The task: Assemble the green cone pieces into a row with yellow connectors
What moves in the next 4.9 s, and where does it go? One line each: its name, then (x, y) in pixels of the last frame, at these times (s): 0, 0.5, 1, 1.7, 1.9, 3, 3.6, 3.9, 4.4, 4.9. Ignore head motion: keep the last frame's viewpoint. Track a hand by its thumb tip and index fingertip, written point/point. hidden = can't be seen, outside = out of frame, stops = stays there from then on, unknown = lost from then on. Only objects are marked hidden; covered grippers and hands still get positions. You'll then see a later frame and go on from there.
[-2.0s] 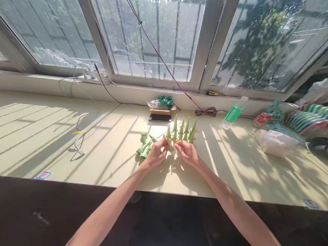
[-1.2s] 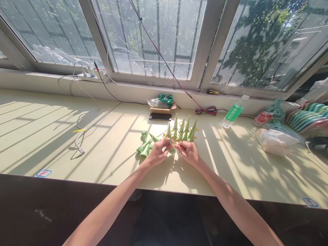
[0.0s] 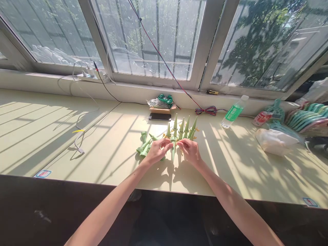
green cone piece: (173, 149) (175, 144) (179, 147) (176, 141) (175, 142) (169, 145) stops
left hand: (174, 144)/(172, 145) (175, 149)/(173, 146) (175, 151)/(180, 147) (172, 142)/(173, 144) (174, 144)/(175, 144) (170, 149)/(169, 148) (168, 140)/(168, 144) (164, 136)/(166, 144) (166, 137)/(167, 144) (173, 145)/(169, 145)
right hand: (177, 142)/(179, 147) (178, 140)/(184, 151) (178, 148)/(187, 151) (180, 138)/(185, 147) (177, 140)/(183, 150) (180, 144)/(178, 144) (178, 144)/(175, 144) (178, 145)/(176, 146) (180, 143)/(178, 145) (181, 139)/(179, 142)

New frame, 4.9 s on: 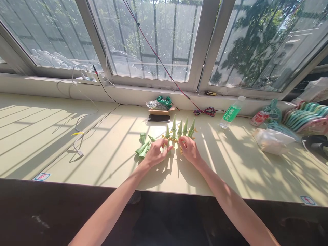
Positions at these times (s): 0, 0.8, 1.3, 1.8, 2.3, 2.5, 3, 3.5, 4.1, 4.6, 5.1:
right hand: (180, 141)/(178, 143) (178, 143)/(175, 145) (175, 145)/(173, 147) (174, 145)/(174, 147) (174, 144)/(177, 149) (175, 144)/(179, 153) (173, 146)/(174, 147) (174, 144)/(176, 150) (175, 145)/(178, 154) (174, 146)/(175, 149) (175, 144)/(178, 153)

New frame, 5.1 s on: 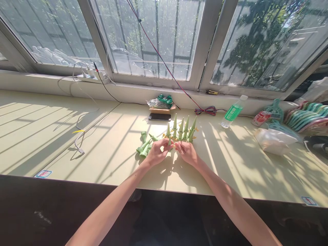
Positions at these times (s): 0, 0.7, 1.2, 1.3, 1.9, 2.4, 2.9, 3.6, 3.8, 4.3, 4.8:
green cone piece: (169, 143) (168, 143) (169, 142) (168, 142) (168, 143) (167, 144) (167, 144) (167, 143) (166, 141) (163, 113) (168, 120)
small yellow connector: (173, 144) (173, 144) (173, 144) (173, 144) (173, 144) (172, 145) (173, 146) (173, 143) (172, 140) (168, 111) (168, 113)
left hand: (171, 146)/(171, 148) (171, 145)/(172, 146) (172, 145)/(172, 146) (172, 145)/(171, 146) (173, 146)/(173, 145) (172, 147)/(173, 147) (172, 147)/(173, 148) (172, 146)/(173, 145) (171, 145)/(172, 142) (170, 115)/(164, 115) (172, 118)/(168, 121)
right hand: (176, 143)/(179, 152) (176, 145)/(176, 149) (176, 143)/(178, 151) (175, 143)/(176, 149) (175, 145)/(175, 147) (174, 145)/(175, 148) (175, 146)/(176, 150) (176, 142)/(176, 147) (178, 140)/(181, 148) stops

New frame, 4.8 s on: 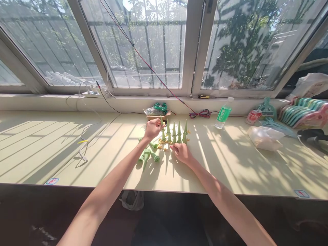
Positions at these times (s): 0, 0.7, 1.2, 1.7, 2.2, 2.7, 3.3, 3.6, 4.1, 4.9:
green cone piece: (140, 152) (140, 152) (140, 152) (140, 152) (139, 150) (140, 150) (142, 140) (156, 136) (162, 146) (162, 146)
left hand: (166, 124)/(163, 126) (165, 128)/(163, 129) (167, 129)/(164, 129) (148, 136)/(146, 137) (146, 146)/(144, 149) (148, 148)/(145, 151) (146, 139)/(145, 141) (165, 135)/(162, 137) (169, 148)/(164, 150) (169, 150)/(167, 152)
right hand: (172, 147)/(176, 152) (172, 147)/(178, 152) (172, 147)/(177, 153) (172, 147)/(177, 153) (172, 146)/(175, 153) (173, 145)/(177, 152) (172, 147)/(170, 148) (171, 149)/(167, 146) (178, 145)/(174, 146) (177, 153)/(177, 154)

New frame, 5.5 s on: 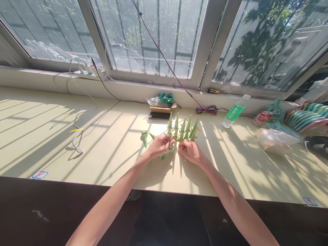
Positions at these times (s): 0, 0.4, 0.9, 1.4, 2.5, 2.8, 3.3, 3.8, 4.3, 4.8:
right hand: (181, 149)/(179, 149) (180, 144)/(180, 145) (181, 140)/(180, 141) (180, 141)/(181, 144) (179, 143)/(180, 147) (179, 143)/(179, 147) (177, 143)/(176, 146) (177, 145)/(182, 152) (176, 145)/(177, 147) (175, 146)/(175, 147)

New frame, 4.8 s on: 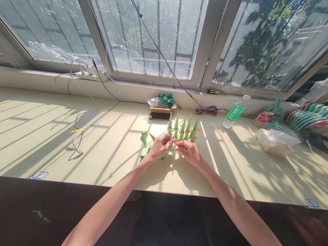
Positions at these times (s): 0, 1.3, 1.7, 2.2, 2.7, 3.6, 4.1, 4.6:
right hand: (175, 147)/(175, 148) (176, 147)/(174, 148) (177, 147)/(178, 154) (175, 147)/(175, 147) (175, 147)/(175, 149) (175, 146)/(175, 145) (176, 147)/(174, 149) (176, 147)/(179, 154)

